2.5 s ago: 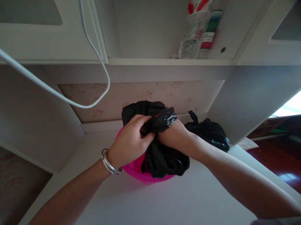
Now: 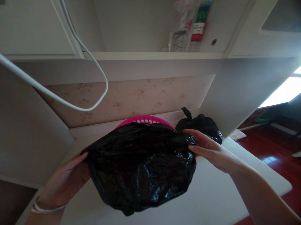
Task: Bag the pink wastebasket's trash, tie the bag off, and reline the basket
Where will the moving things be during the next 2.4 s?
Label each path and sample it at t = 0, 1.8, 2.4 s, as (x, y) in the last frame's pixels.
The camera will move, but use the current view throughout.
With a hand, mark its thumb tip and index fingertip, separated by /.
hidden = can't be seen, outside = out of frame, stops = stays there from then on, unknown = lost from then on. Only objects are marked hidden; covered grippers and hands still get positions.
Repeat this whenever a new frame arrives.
empty black bin liner: (141, 167) (143, 154) (143, 153)
left hand: (92, 151)/(99, 143) (112, 133)/(118, 133) unknown
right hand: (189, 147)/(183, 132) (183, 130)/(176, 124) (167, 121)/(165, 121)

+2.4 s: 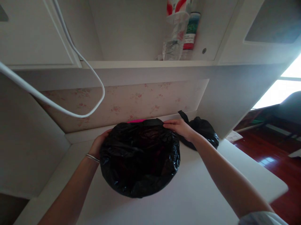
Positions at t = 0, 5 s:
right hand: (163, 125)/(162, 125) (165, 179)/(163, 180)

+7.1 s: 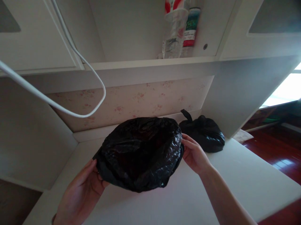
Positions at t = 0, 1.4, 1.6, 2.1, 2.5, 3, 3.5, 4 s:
empty black bin liner: (140, 154) (146, 155) (144, 149) (143, 147) (144, 143) (142, 140) (142, 142) (141, 138)
right hand: (180, 140)/(178, 134) (192, 154)/(191, 136) (188, 136)/(183, 129) (175, 132)/(173, 129) (175, 125)/(174, 125) (176, 114)/(175, 113) (169, 111)/(166, 111) (173, 106)/(171, 102)

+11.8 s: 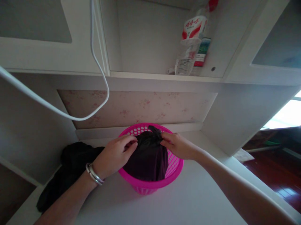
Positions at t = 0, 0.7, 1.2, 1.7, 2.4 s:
filled black trash bag: (147, 156) (145, 167) (143, 164) (147, 166) (146, 156)
left hand: (137, 143)/(138, 144) (142, 163)/(154, 162) (140, 142)/(143, 140) (149, 151)/(151, 144) (130, 150)/(139, 143)
right hand: (162, 143)/(165, 146) (158, 167)/(157, 162) (158, 152)/(152, 148) (157, 156)/(145, 139) (168, 130)/(165, 131)

